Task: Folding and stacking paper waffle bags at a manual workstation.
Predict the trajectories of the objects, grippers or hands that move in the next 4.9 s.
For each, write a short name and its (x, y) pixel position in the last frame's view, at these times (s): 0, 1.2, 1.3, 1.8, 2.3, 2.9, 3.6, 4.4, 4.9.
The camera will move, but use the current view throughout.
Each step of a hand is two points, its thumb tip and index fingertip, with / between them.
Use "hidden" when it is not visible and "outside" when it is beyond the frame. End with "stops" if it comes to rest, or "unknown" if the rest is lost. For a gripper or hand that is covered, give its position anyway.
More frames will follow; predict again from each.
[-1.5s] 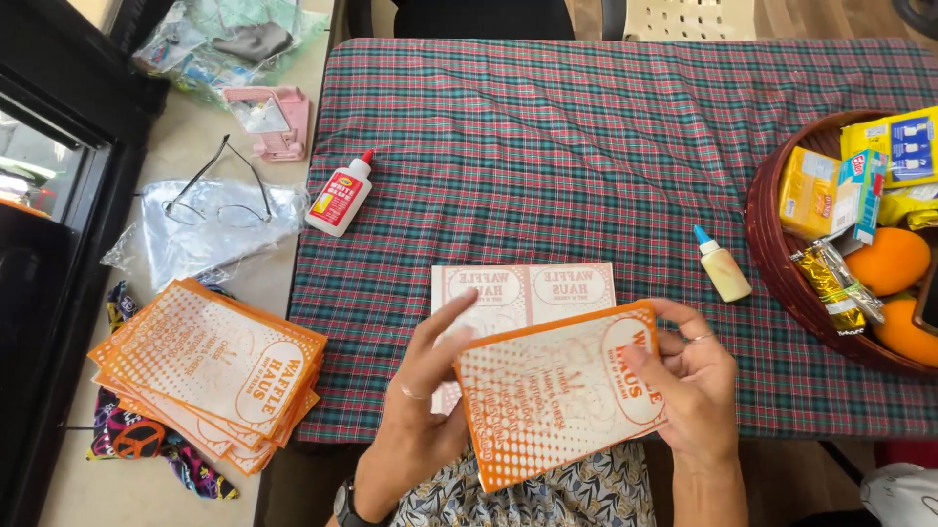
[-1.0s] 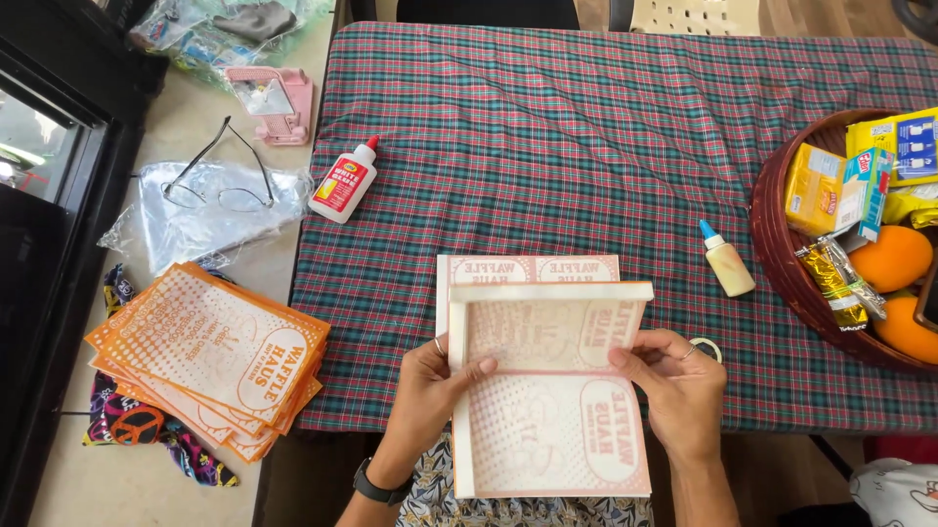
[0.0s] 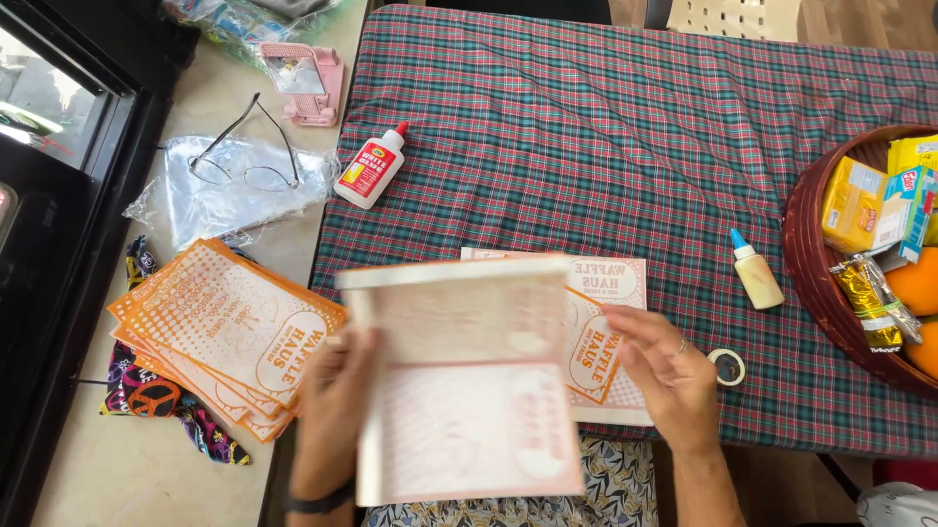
bunch of unfolded waffle bags: (462, 378) (527, 384) (533, 382) (281, 340) (368, 333) (433, 359) (335, 337) (380, 346) (422, 346)
orange paper waffle bag: (586, 344) hidden hidden (553, 332) (560, 330) (607, 340) hidden hidden hidden
orange paper waffle bag: hidden hidden hidden hidden hidden hidden (584, 337) (561, 334) (581, 330)
left hand: (372, 335)/(380, 354) (434, 340)/(445, 359) (437, 337)/(452, 349) (185, 346)/(209, 341) (273, 327)/(294, 327) (344, 335)/(360, 350) (244, 329)/(248, 370) (284, 336)/(300, 344) (334, 324)/(353, 329)
right hand: (620, 349)/(608, 321) (600, 361)/(620, 341) (614, 362)/(626, 333) (637, 357)/(617, 342) (457, 330)/(500, 257) (540, 295)/(522, 268) (662, 343)/(663, 342) (466, 327)/(510, 257) (544, 296)/(528, 279)

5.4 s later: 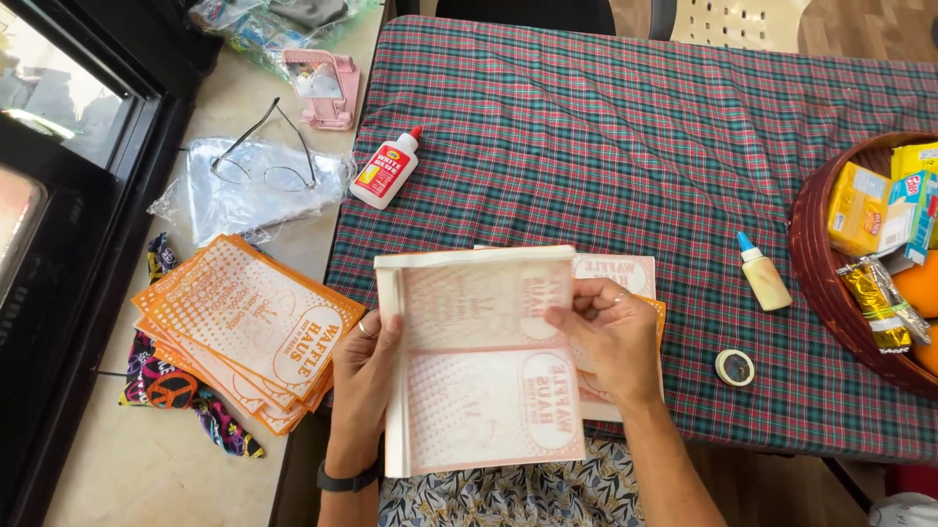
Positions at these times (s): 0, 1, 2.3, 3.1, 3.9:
bunch of unfolded waffle bags: (481, 359) (369, 331) (554, 213) (573, 333) (321, 301)
orange paper waffle bag: hidden (591, 299) (595, 330) hidden hidden
left hand: (396, 322)/(412, 328) (277, 323)/(294, 314) (521, 239)/(545, 241) (495, 279)/(514, 280) (229, 300)/(248, 292)
right hand: (546, 312)/(559, 292) (534, 263)/(546, 222) (547, 325)/(570, 273) (670, 323)/(668, 288) (671, 343)/(655, 338)

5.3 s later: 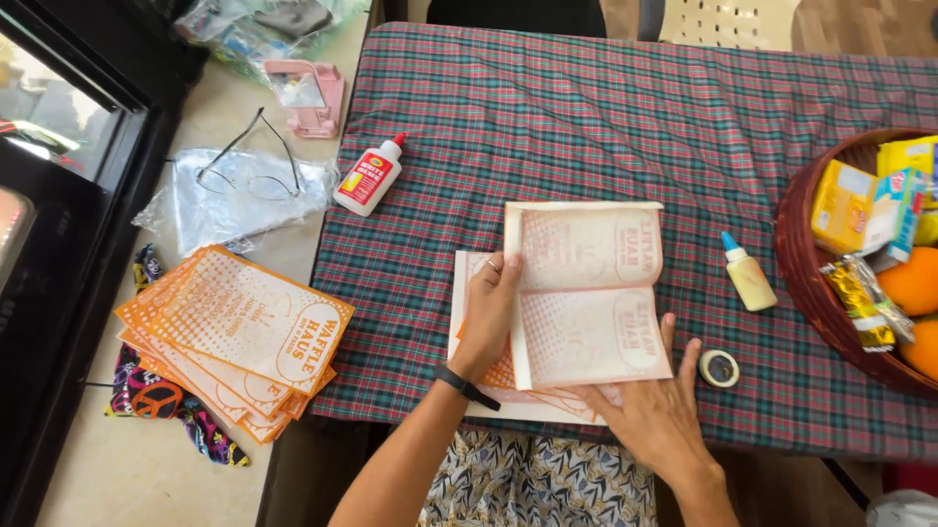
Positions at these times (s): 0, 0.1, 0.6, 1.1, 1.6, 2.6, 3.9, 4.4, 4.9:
bunch of unfolded waffle bags: (586, 293) (582, 276) (616, 305) (477, 216) (393, 258) (596, 302) (543, 335) (363, 257) (498, 182)
orange paper waffle bag: hidden hidden hidden (654, 344) (560, 333) hidden hidden hidden hidden
orange paper waffle bag: hidden hidden hidden hidden hidden hidden hidden (584, 334) (549, 319)
left hand: (517, 256)/(530, 267) (507, 250)/(512, 256) (519, 260)/(543, 249) (407, 245)/(427, 224) (401, 261)/(435, 242) (508, 266)/(527, 267) (460, 298)/(472, 307) (272, 248)/(286, 273) (432, 172)/(410, 146)
right hand: (579, 388)/(619, 315) (602, 391)/(634, 320) (698, 300)/(717, 291) (718, 328)/(722, 325) (630, 317)/(603, 306) (559, 406)/(581, 355) (623, 321)/(641, 309) (667, 326)/(669, 318) (612, 325)/(596, 304)

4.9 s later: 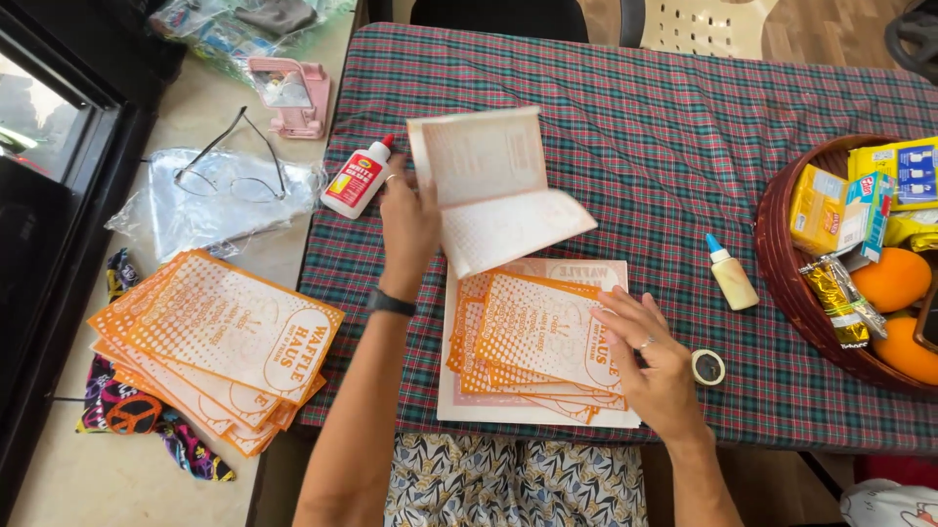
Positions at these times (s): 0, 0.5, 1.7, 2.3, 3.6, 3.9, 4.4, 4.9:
bunch of unfolded waffle bags: (491, 190) (502, 208) stops
small stack of folded waffle bags: (535, 359) (535, 359) (535, 359) (535, 359) (595, 349) (584, 338) (583, 343) (382, 384)
left hand: (426, 181)/(403, 154) (541, 343)/(532, 287) (540, 353)/(530, 291) (534, 360)/(516, 293) (558, 375)/(529, 305) (559, 366)/(519, 301) (548, 362)/(542, 334) (293, 370)/(295, 376)
right hand: (610, 335)/(595, 314) (556, 354)/(569, 294) (556, 359)/(550, 345) (527, 376)/(547, 307) (581, 376)/(586, 332) (578, 387)/(637, 289) (596, 354)/(618, 320) (434, 367)/(439, 332)

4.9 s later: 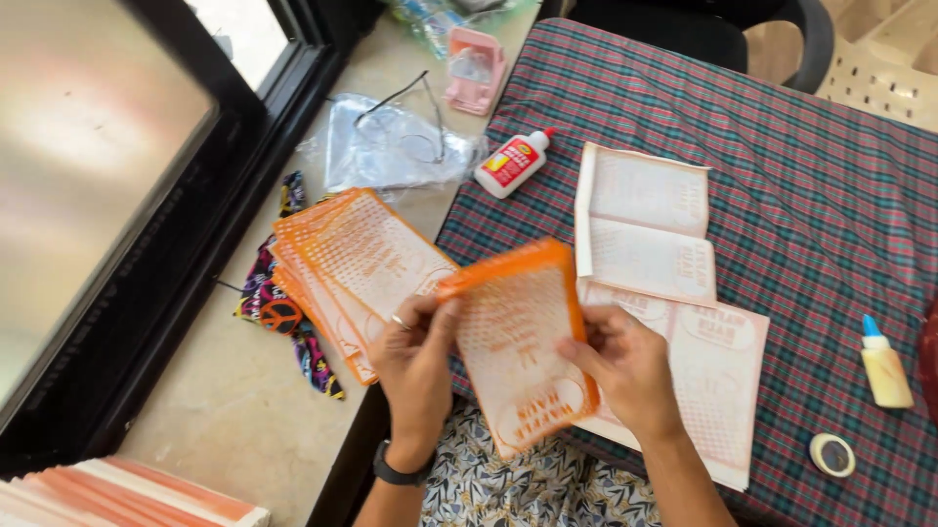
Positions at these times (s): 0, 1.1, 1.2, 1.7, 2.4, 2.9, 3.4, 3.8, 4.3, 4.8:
bunch of unfolded waffle bags: (645, 224) (645, 224) (645, 224) (645, 224) (645, 224) (645, 224) (660, 216) (684, 209) (683, 322) (677, 331)
small stack of folded waffle bags: (520, 344) (377, 266) (379, 268) hidden hidden hidden hidden hidden hidden hidden
large pile of folded orange waffle bags: (356, 271) (359, 278) (360, 277) (444, 257) (507, 302) (670, 332) (867, 305) (821, 288) (817, 284) (828, 288)
stack of flat printed sheets: (667, 381) (667, 381) (667, 381) (667, 381) (667, 381) (667, 381) (667, 381) (667, 381) (667, 381) (672, 351)
left hand: (452, 305)/(452, 311) (380, 256)/(312, 273) (386, 266)/(317, 272) (432, 307)/(382, 244) (443, 252)/(466, 250) (598, 323)/(590, 255) (582, 203)/(574, 193) (617, 204)/(607, 199) (620, 255)/(653, 285) (620, 298)/(574, 281)
right hand: (560, 345)/(570, 315) (391, 265)/(416, 251) (394, 266)/(416, 250) (469, 309)/(472, 235) (504, 350)/(535, 267) (705, 327)/(725, 270) (902, 298)/(896, 272) (844, 276)/(830, 255) (840, 269)/(835, 246) (765, 378)/(781, 383)

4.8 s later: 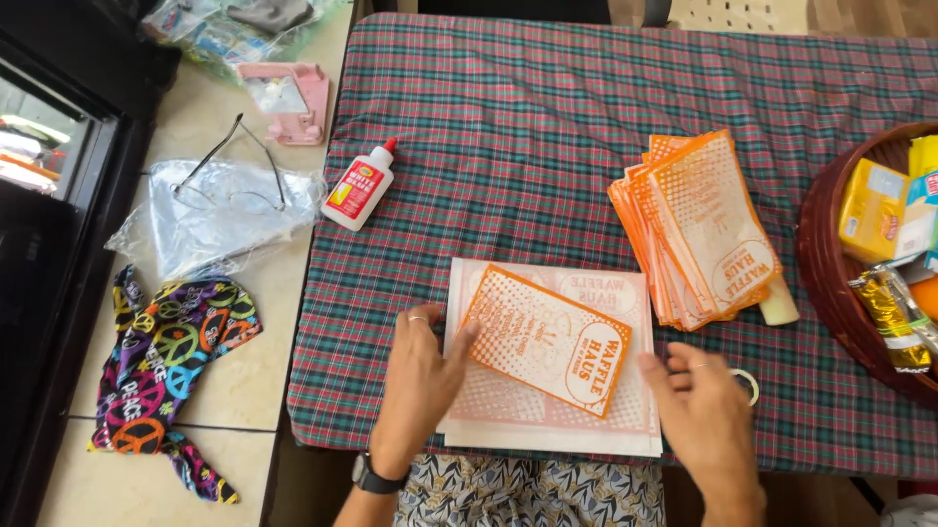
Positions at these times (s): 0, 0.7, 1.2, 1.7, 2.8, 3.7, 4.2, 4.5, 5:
bunch of unfolded waffle bags: (547, 340) (557, 352) (298, 380) (132, 417) (105, 428) (143, 406) stops
large pile of folded orange waffle bags: (695, 230) (695, 230) (695, 230) (695, 230) (695, 230) (685, 231) (679, 222) (665, 218) (599, 275)
stack of flat printed sheets: (551, 359) (562, 375) (299, 389) (110, 439) (82, 431) (179, 377) stops
white glue bottle with red cap: (359, 187) (359, 187) (359, 187) (359, 187) (191, 358) stops
left hand: (475, 327)/(438, 313) (479, 351)/(460, 346) (235, 412)/(186, 395) (97, 476)/(34, 503) (178, 425)/(134, 419) (707, 274)/(639, 239) (655, 254)/(611, 226) (662, 245)/(635, 215) (586, 347)/(542, 237)
right hand: (646, 358)/(669, 351) (627, 374)/(654, 346) (383, 358)/(389, 298) (182, 361)/(217, 339) (199, 358)/(205, 325) (707, 250)/(756, 214) (659, 231)/(680, 208) (686, 239)/(718, 173) (568, 347)/(600, 283)

